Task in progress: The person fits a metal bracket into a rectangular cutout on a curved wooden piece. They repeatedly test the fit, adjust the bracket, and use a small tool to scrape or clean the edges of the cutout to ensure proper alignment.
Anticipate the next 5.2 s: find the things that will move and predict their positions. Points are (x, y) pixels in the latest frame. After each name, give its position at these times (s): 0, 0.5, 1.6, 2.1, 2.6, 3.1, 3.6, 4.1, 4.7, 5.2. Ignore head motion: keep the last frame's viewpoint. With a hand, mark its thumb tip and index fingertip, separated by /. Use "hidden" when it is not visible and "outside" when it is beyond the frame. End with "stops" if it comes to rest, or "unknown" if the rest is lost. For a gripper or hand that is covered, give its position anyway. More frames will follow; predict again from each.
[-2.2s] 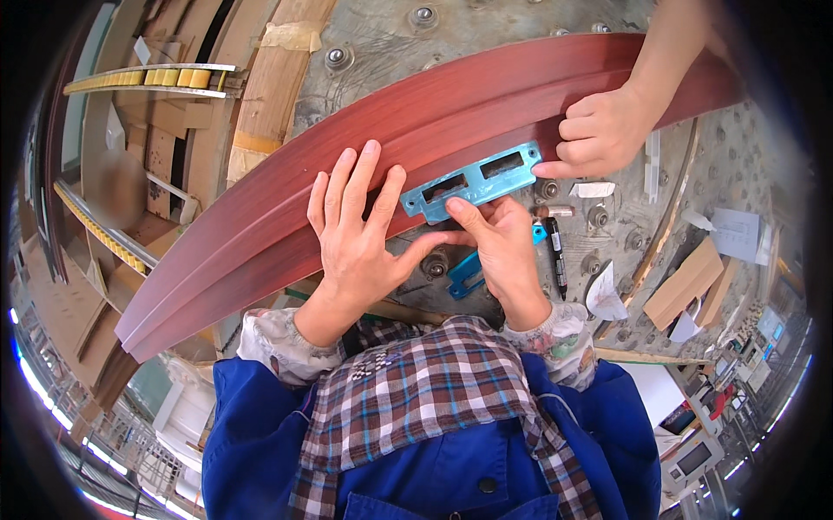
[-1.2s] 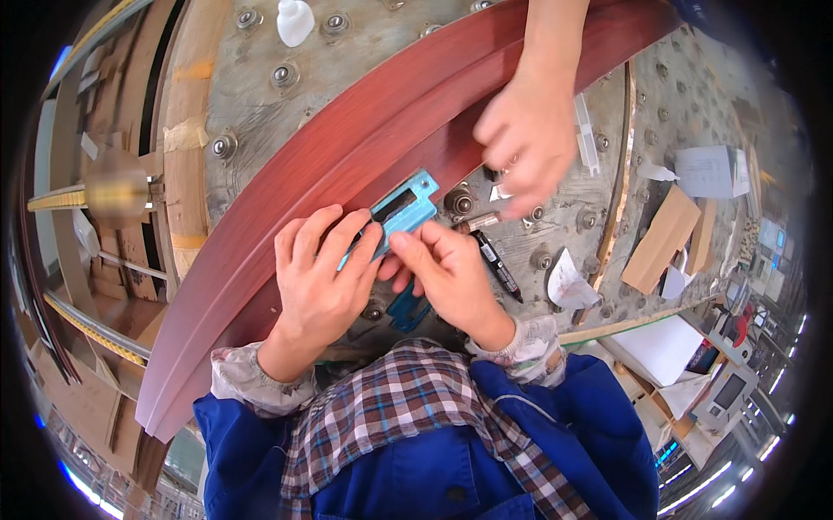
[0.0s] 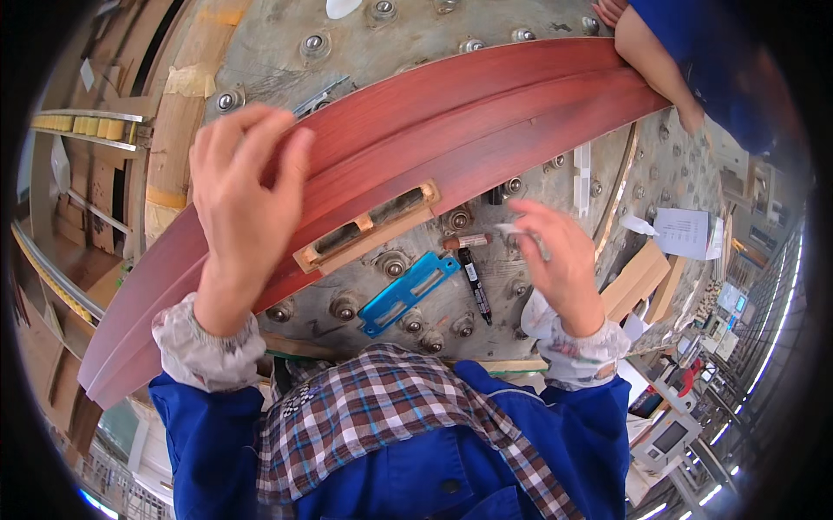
metal strike plate bracket with light blue film on one side: (310, 104) (310, 104) (310, 104) (310, 104) (310, 104) (310, 104) (310, 104) (289, 112) (250, 107) (365, 232)
small blade with white wrapped handle: (518, 233) (458, 218) (438, 221) (427, 217) (471, 195) (537, 244) (543, 203) stops
left hand: (313, 142)/(301, 134) (424, 243)/(400, 210) (416, 236)/(398, 231) (410, 243)/(399, 231) (412, 239)/(404, 231) (385, 223)/(350, 242) (241, 136)/(242, 107) (251, 116)/(268, 92) (232, 121)/(248, 88) (309, 220)/(321, 202)
right hand: (514, 239)/(513, 224) (478, 246)/(453, 215) (477, 247)/(459, 210) (464, 247)/(451, 210) (486, 211)/(474, 185) (528, 250)/(534, 231) (504, 256)/(518, 227) (377, 283)/(380, 232) (379, 266)/(372, 237) (393, 253)/(371, 232)

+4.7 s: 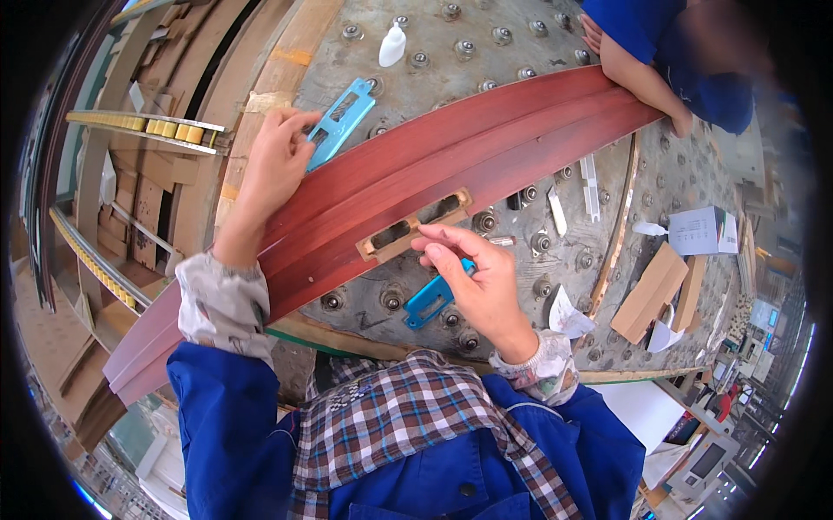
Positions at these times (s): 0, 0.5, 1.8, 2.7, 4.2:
metal strike plate bracket with light blue film on one side: (333, 126) (423, 205) (419, 229) (418, 231) (419, 239)
left hand: (307, 142)/(320, 117) (376, 212)/(387, 198) (389, 266)/(367, 208) (392, 265)/(371, 205) (395, 266)/(394, 225)
right hand: (430, 250)/(423, 229) (440, 240)/(422, 228) (423, 233)/(421, 256) (449, 217)/(445, 222) (493, 240)/(496, 223)

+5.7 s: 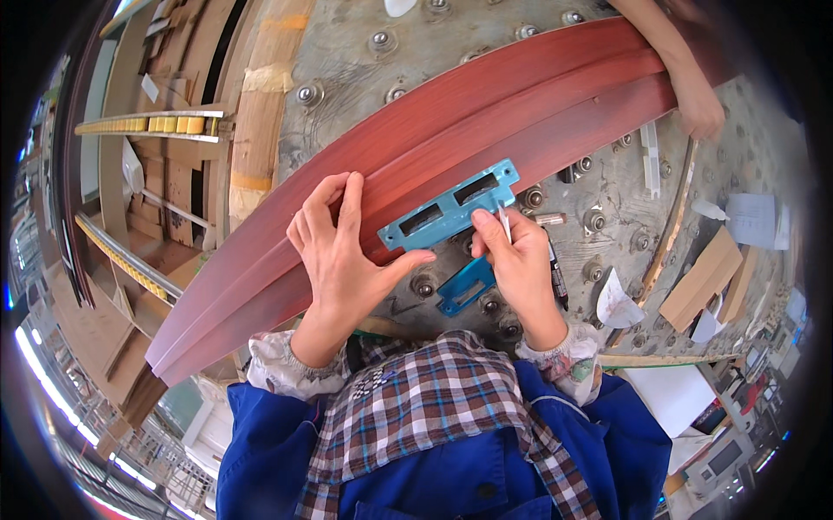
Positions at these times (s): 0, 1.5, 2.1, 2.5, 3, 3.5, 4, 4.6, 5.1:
metal strike plate bracket with light blue film on one side: (450, 207) (446, 211) (450, 210) (446, 187) (445, 177) stops
small blade with white wrapped handle: (504, 224) (509, 224) (518, 223) (520, 230) (517, 214) (515, 218) (512, 213) stops
left hand: (425, 256)/(360, 174) (435, 239)/(413, 194) (430, 238)/(420, 199) (409, 188)/(409, 180) (411, 179)/(406, 171) (410, 182)/(407, 173) unknown
right hand: (480, 215)/(477, 235) (482, 214)/(471, 231) (493, 210)/(481, 200) (501, 236)/(506, 233) (508, 230)/(513, 213) (522, 229)/(494, 235) (522, 226)/(491, 244) stops

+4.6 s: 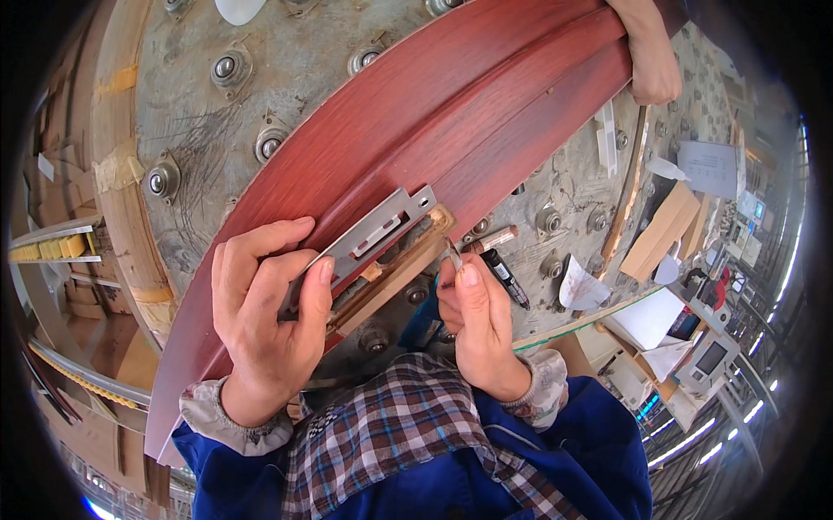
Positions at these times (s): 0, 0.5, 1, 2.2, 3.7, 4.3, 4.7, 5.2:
metal strike plate bracket with light blue film on one side: (364, 244) (365, 245) (368, 243) (392, 249) (368, 260) (374, 262) stops
small blade with white wrapped handle: (454, 256) (454, 254) (455, 252) (477, 299) (449, 246) (449, 240) (461, 235) (464, 228)
left hand: (321, 263)/(311, 257) (322, 261)/(312, 257) (323, 260)/(313, 256) (360, 290)/(354, 280) (365, 294)/(265, 228) (356, 280)/(276, 222) (351, 276)/(281, 225) (353, 278)/(284, 230)
right hand: (469, 262)/(437, 288) (469, 261)/(440, 288) (469, 258)/(443, 292) (423, 312)/(414, 284) (406, 239)/(398, 233) (417, 231)/(396, 238) (426, 213)/(414, 244) (427, 200)/(414, 235)

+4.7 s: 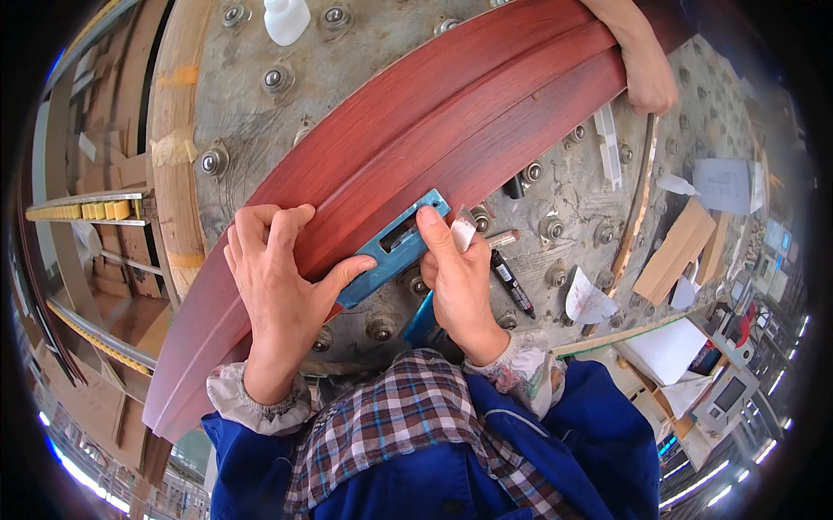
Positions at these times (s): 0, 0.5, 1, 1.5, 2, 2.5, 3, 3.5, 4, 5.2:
metal strike plate bracket with light blue film on one side: (388, 252) (387, 252) (385, 243) (386, 245) (380, 244) (383, 246) (386, 245) (307, 163) (291, 147) (288, 155)
small blade with white wrapped handle: (462, 231) (465, 225) (457, 239) (461, 242) (457, 244) (455, 252) (465, 254) (460, 248) (456, 241) (461, 240)
left hand: (364, 262)/(308, 208) (365, 264)/(310, 214) (393, 278)/(320, 185) (389, 277)/(328, 182) (383, 274)/(330, 173) (387, 269)/(335, 177) (383, 266)/(379, 230) (284, 151)/(286, 161) (327, 172)/(304, 140) (440, 242)/(404, 170)
right hand: (430, 209)/(421, 238) (432, 198)/(421, 230) (428, 223)/(419, 253) (422, 223)/(417, 248) (417, 240)/(407, 245) (413, 239)/(403, 235) (443, 252)/(442, 240) (453, 255)/(460, 242) (460, 254)/(459, 240) (459, 250)/(461, 244)

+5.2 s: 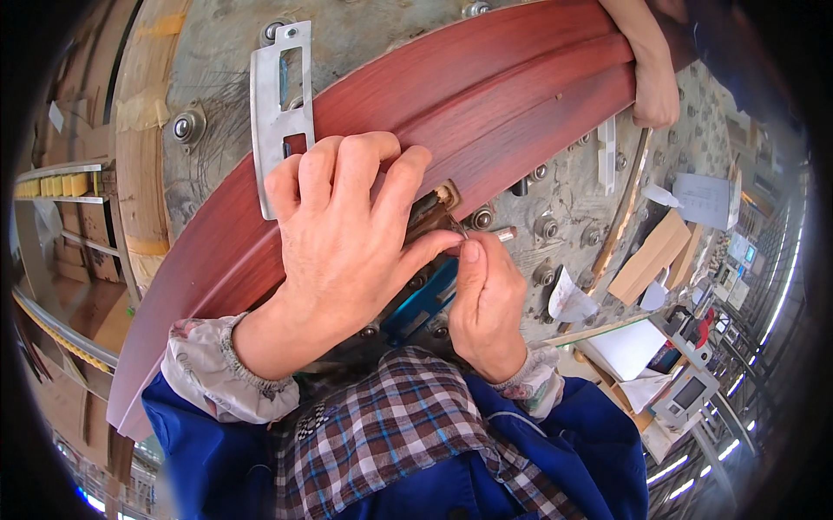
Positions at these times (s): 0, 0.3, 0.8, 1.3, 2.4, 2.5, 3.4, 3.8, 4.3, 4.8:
right hand: (461, 245)/(460, 238) (463, 244)/(460, 238) (461, 244)/(463, 237) (451, 245)/(459, 243) (481, 242)/(459, 251) (477, 242)/(459, 250) (471, 244)/(459, 250) (466, 243)/(460, 247) stops

